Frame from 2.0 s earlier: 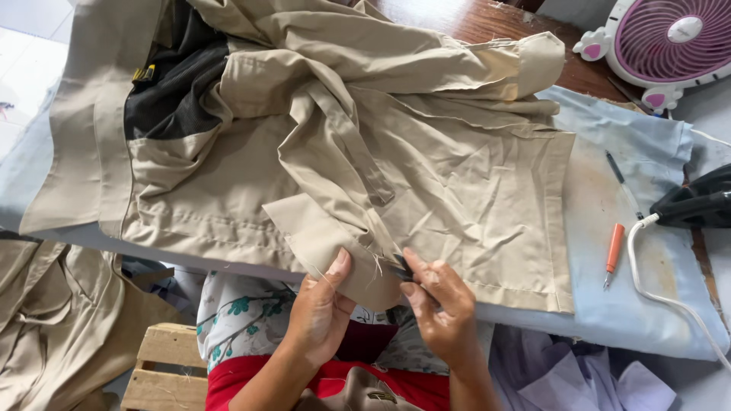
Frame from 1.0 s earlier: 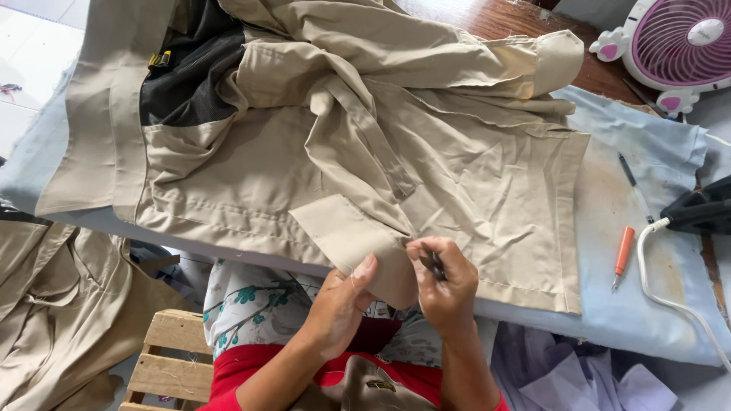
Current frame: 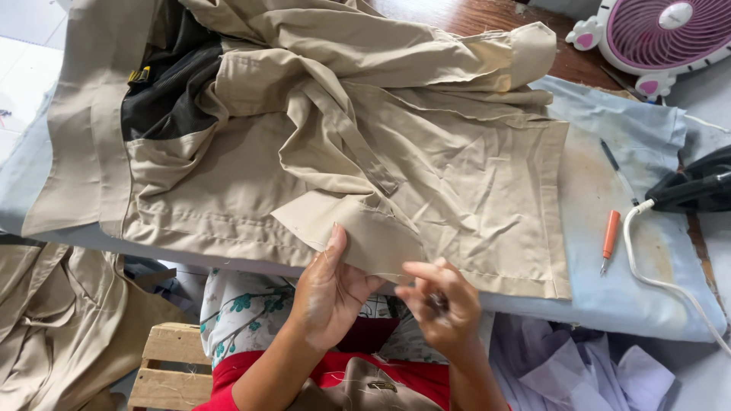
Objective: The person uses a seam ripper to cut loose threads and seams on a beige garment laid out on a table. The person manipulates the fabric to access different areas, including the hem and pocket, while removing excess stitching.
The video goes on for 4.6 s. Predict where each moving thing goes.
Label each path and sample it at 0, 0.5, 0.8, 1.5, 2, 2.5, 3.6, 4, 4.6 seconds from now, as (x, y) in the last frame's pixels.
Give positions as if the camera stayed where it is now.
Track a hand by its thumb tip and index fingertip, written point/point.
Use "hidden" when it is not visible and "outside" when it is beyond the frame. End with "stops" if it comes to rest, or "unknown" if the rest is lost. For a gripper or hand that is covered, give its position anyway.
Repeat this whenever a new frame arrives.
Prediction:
small black thread snips: (439, 301) (449, 317) (458, 253) (437, 302) (441, 319) (439, 283) (437, 286) stops
left hand: (339, 229)/(364, 217) (339, 234)/(358, 216) (325, 247)/(342, 223) (377, 267)/(384, 256) (395, 259)/(396, 244) (385, 259)/(386, 237) (379, 265)/(380, 241) (380, 265)/(388, 247) (381, 268)/(382, 244)
right hand: (398, 290)/(408, 268) (412, 311)/(415, 316) (435, 253)/(417, 244) (411, 282)/(409, 297) (418, 307)/(417, 320) (428, 284)/(433, 265) (424, 287)/(429, 268) stops

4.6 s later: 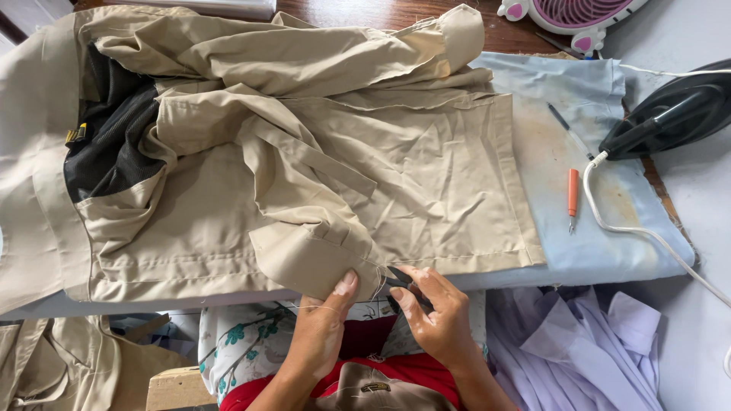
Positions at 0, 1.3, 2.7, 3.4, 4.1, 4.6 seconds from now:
small black thread snips: (407, 283) (419, 285) (390, 288) (391, 265) (402, 287) (409, 328)
left hand: (352, 275)/(352, 251) (357, 282)/(352, 256) (330, 276)/(345, 263) (340, 283)/(349, 263) (354, 281)/(357, 257) (350, 273)/(350, 257)
right hand: (395, 289)/(397, 270) (400, 289)/(399, 271) (376, 294)/(372, 279) (388, 279)/(376, 279) (377, 273)/(377, 271) (377, 327)/(394, 350)

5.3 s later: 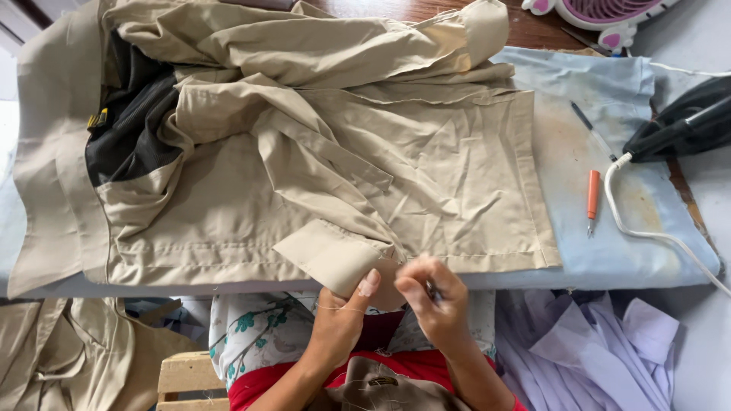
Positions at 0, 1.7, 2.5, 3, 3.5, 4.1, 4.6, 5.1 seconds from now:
beige shirt with black mesh lining: (287, 145) (251, 153) (256, 162) (271, 157) (269, 158) (257, 156) (259, 154) (261, 151)
small black thread snips: (433, 291) hidden hidden (367, 273) (360, 274) (354, 277) (365, 284) (348, 246)
left hand: (374, 275)/(380, 255) (315, 227)/(316, 254) (326, 246)/(339, 234) (323, 246)/(318, 236) (342, 280)/(352, 266) (313, 260)/(337, 272) (290, 252)/(295, 232) (286, 249)/(299, 235)
right hand: (399, 280)/(403, 286) (448, 372)/(452, 374) (437, 349)/(445, 355) (328, 272)/(322, 253) (338, 261)/(334, 263) (326, 259)/(323, 254) (331, 288)/(339, 282) (341, 254)/(345, 245)

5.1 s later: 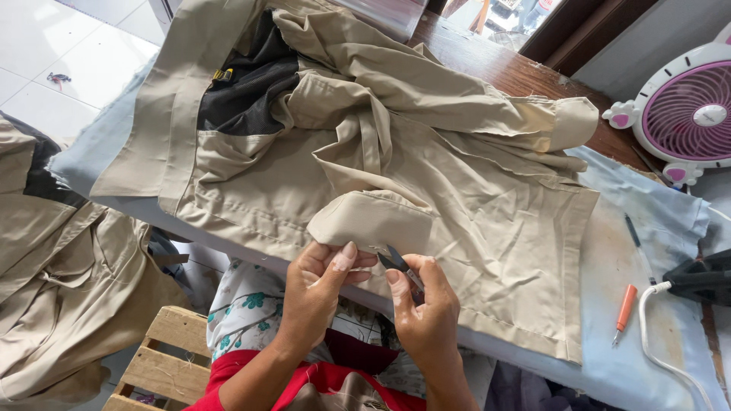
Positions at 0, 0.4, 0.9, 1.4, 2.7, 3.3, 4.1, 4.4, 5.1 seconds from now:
small black thread snips: (402, 268) (400, 265) (417, 285) (416, 260) (445, 266) (430, 278) (421, 270) (407, 268) (410, 269)
left hand: (351, 249)/(362, 241) (356, 256)/(368, 248) (364, 264)/(368, 250) (364, 246)/(358, 240) (395, 241)/(399, 237) (417, 259)/(415, 249) (391, 233)/(390, 236) (391, 237)/(392, 240) (398, 245)/(398, 255)
right hand: (394, 273)/(398, 266) (395, 269)/(393, 265) (393, 264)/(392, 256) (395, 260)/(394, 265) (412, 257)/(415, 257) (416, 268)/(413, 271) (414, 275)/(404, 276) (398, 274)/(395, 274) (405, 275)/(397, 279)

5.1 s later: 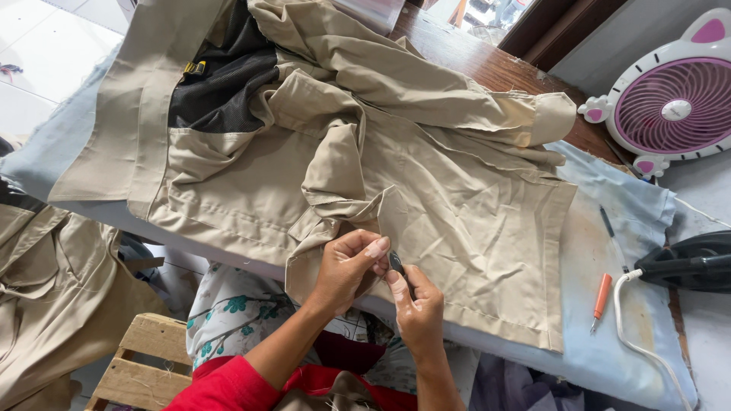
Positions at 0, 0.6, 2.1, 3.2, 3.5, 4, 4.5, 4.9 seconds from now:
small black thread snips: (397, 267) (416, 273) (408, 261) (435, 275) (401, 278) (410, 269) (423, 274) (428, 271)
left hand: (385, 243)/(385, 253) (370, 230)/(372, 238) (392, 244)/(391, 239) (381, 243)/(384, 248) (367, 232)/(369, 237) (375, 243)/(380, 247) (384, 253)/(383, 255) (395, 267)/(400, 263)
right hand: (392, 273)/(385, 277) (397, 266)/(392, 281) (392, 259)/(394, 265) (406, 276)/(406, 285) (387, 279)/(388, 282) (394, 270)/(394, 273) (395, 280)/(398, 288) (396, 268)/(411, 249)

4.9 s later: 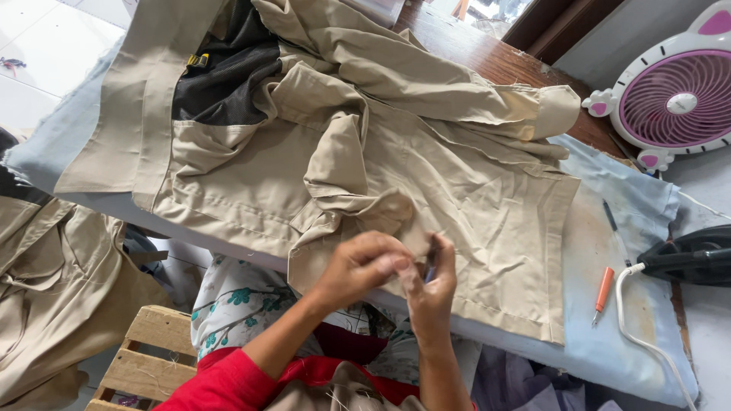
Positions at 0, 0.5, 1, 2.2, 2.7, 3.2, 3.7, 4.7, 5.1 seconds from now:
small black thread snips: (431, 260) (468, 263) (423, 301) (426, 340) (384, 277) (442, 267) (427, 273) (401, 248) (408, 253)
left hand: (397, 256)/(403, 252) (394, 286)/(408, 290) (385, 279)/(381, 305) (358, 267)/(372, 273) (364, 267)/(369, 274) (359, 273)/(367, 280) (391, 312)/(388, 273) (356, 265)/(372, 244) (374, 224)/(385, 227)
right hand: (398, 257)/(413, 239) (437, 253)/(439, 250) (406, 276)/(402, 266) (397, 338)/(413, 352) (378, 278)/(376, 275) (417, 262)/(430, 253) (399, 268)/(401, 271) (381, 243)/(376, 241) (396, 249)/(396, 252)

